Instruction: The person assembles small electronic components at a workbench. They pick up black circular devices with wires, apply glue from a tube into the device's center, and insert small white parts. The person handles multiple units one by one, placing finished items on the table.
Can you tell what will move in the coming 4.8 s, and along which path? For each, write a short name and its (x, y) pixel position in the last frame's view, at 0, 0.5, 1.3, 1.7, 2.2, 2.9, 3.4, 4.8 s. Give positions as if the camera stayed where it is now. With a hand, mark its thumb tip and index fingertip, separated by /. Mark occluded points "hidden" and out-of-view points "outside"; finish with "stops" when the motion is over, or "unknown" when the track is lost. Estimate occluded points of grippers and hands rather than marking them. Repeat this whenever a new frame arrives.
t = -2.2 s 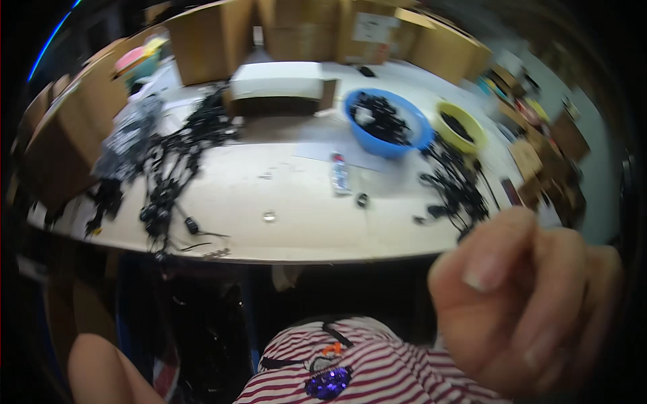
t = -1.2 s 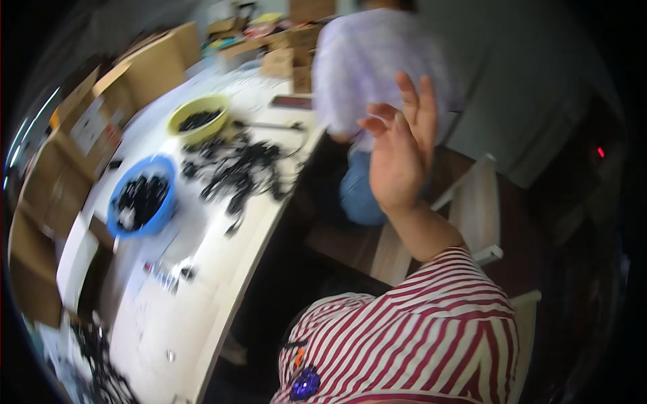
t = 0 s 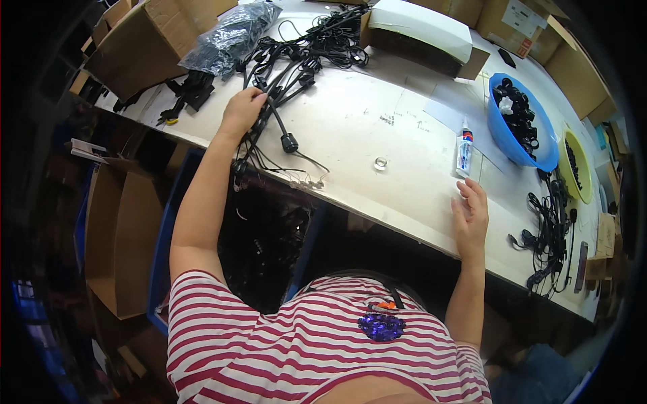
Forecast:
black gooseneck lamp with cord: (255, 109) (315, 159) (458, 295) (411, 267) (399, 210) (402, 181) (277, 49) (285, 111)
strip of small white LED boards: (307, 184) (307, 184) (307, 184) (307, 184) (307, 184) (308, 184) (228, 123) (279, 133)
left hand: (265, 95)/(261, 96) (209, 91)/(215, 87) (378, 251)/(382, 240) (362, 240)/(364, 233) (312, 212)/(328, 199) (299, 188)/(300, 173) (217, 118)/(224, 115) (271, 135)/(274, 135)
right hand: (458, 201)/(461, 186) (457, 202)/(474, 183) (483, 303)/(515, 286) (417, 282)/(423, 274) (423, 262)/(425, 262) (437, 238)/(434, 242) (333, 62)/(345, 54) (288, 130)/(288, 130)

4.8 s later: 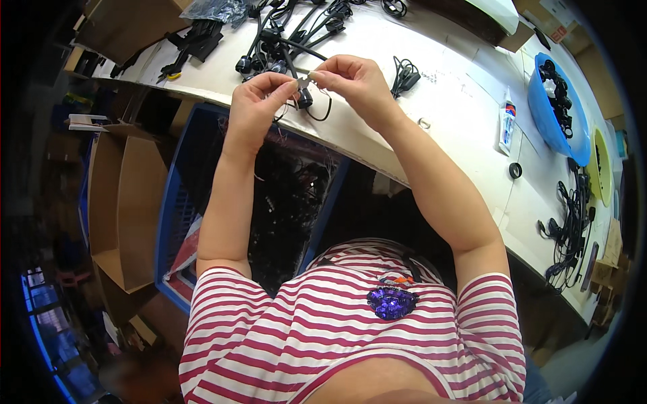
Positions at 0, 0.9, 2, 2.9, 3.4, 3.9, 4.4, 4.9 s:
strip of small white LED boards: (304, 82) (300, 86) hidden hidden hidden (287, 106) (290, 108) hidden
left hand: (293, 85)/(296, 85) (294, 88)/(298, 84) (301, 101)/(302, 97) (366, 114)/(367, 107) (277, 103)/(277, 95) (282, 113)/(280, 107) (282, 112)/(280, 112) (272, 111)/(267, 110)
right hand: (315, 78)/(315, 79) (309, 88)/(313, 84) (284, 78)/(280, 80) (281, 94)/(287, 78) (297, 90)/(296, 70) (297, 107)/(302, 106) (298, 110)/(303, 99) (308, 95)/(315, 89)

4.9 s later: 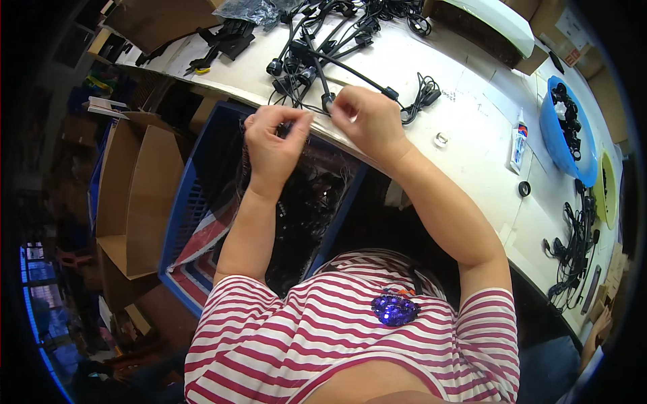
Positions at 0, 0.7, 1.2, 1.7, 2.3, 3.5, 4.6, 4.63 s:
black gooseneck lamp with cord: (347, 68) (402, 2) (392, 195) (404, 237) (387, 227) (358, 261) (437, 269) (436, 267)
left hand: (302, 112)/(297, 111) (240, 147)/(228, 131) (282, 183)/(329, 149) (371, 239)/(406, 197) (339, 261)/(382, 207) (367, 276)/(367, 239) (433, 277)/(438, 264) (432, 276)/(437, 264)
right hand: (337, 101)/(344, 97) (395, 7)/(395, 13) (413, 258)/(409, 258) (416, 266)/(419, 253) (419, 263)/(418, 255) (398, 250)/(385, 233) (440, 284)/(450, 266) (440, 281)/(449, 264)

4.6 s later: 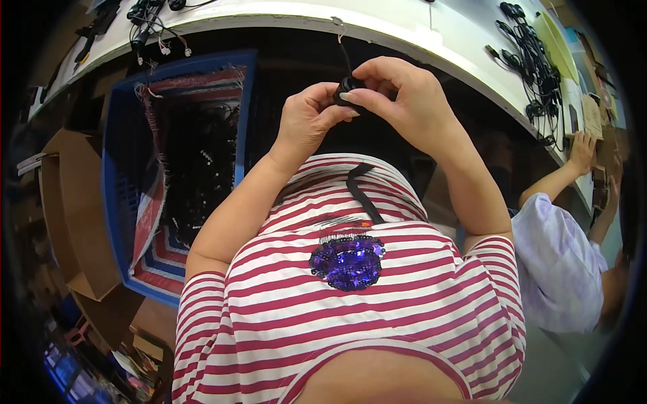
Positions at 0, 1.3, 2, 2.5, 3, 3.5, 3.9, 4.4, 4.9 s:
black gooseneck lamp with cord: (349, 91) (288, 76) (305, 93) (297, 77) (296, 91) (290, 77) (290, 75) (273, 76) (230, 50)
left hand: (352, 107)/(352, 93) (273, 76)/(275, 73) (287, 92)/(291, 89) (280, 72)/(288, 72) (283, 91)/(285, 89) (277, 74)/(285, 75) (277, 71)/(286, 75) (291, 88)/(284, 55) (252, 36)/(253, 38)
right hand: (358, 97)/(362, 78) (298, 75)/(302, 81) (311, 80)/(312, 94) (313, 82)/(305, 71) (307, 89)/(302, 85) (314, 85)/(305, 78) (309, 85)/(302, 72) (301, 55)/(301, 47) outside

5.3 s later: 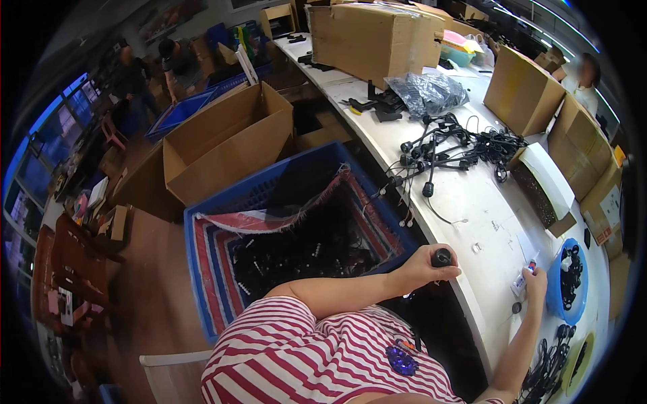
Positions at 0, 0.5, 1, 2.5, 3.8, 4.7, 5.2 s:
black gooseneck lamp with cord: (441, 260) (443, 270) (445, 275) (446, 277) (447, 283) (436, 274) (442, 288)
white glue tube: (524, 280) (479, 273) (483, 287) (463, 309) (475, 315) (493, 330) (478, 319)
left hand: (458, 272)/(455, 268) (456, 285)/(460, 277) (455, 292)/(458, 287) (457, 296)/(461, 288) (457, 299)/(459, 274) (453, 279)/(442, 287) (450, 306)/(446, 298)
right hand: (528, 270)/(532, 276) (483, 271)/(480, 270) (458, 294)/(460, 286) (462, 296)/(456, 302) (474, 301)/(466, 307) (508, 311)/(497, 313) (492, 304)/(482, 316)

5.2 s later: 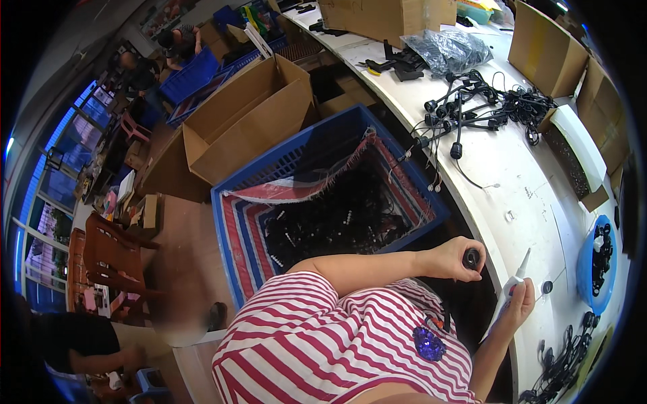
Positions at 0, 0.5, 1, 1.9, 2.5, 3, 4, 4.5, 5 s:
black gooseneck lamp with cord: (471, 260) (470, 257) (469, 256) (459, 268) stops
white glue tube: (508, 298) (485, 283) (478, 285) (467, 297) (467, 296) (468, 296) (511, 328) (493, 321) (482, 322)
left hand: (479, 280)/(475, 271) (482, 277)/(483, 270) (483, 276)/(484, 270) (469, 290)/(472, 282) (471, 289)/(472, 282) (472, 288)/(474, 283) (472, 289)/(465, 278) (465, 283)/(466, 274) (464, 282)/(467, 273)
right hand: (523, 281)/(512, 294) (499, 266)/(494, 276) (491, 271)/(488, 276) (473, 285)/(475, 290) (475, 283)/(476, 290) (476, 284)/(475, 290) (518, 300)/(506, 323) (495, 290)/(483, 311) (484, 286)/(470, 296)

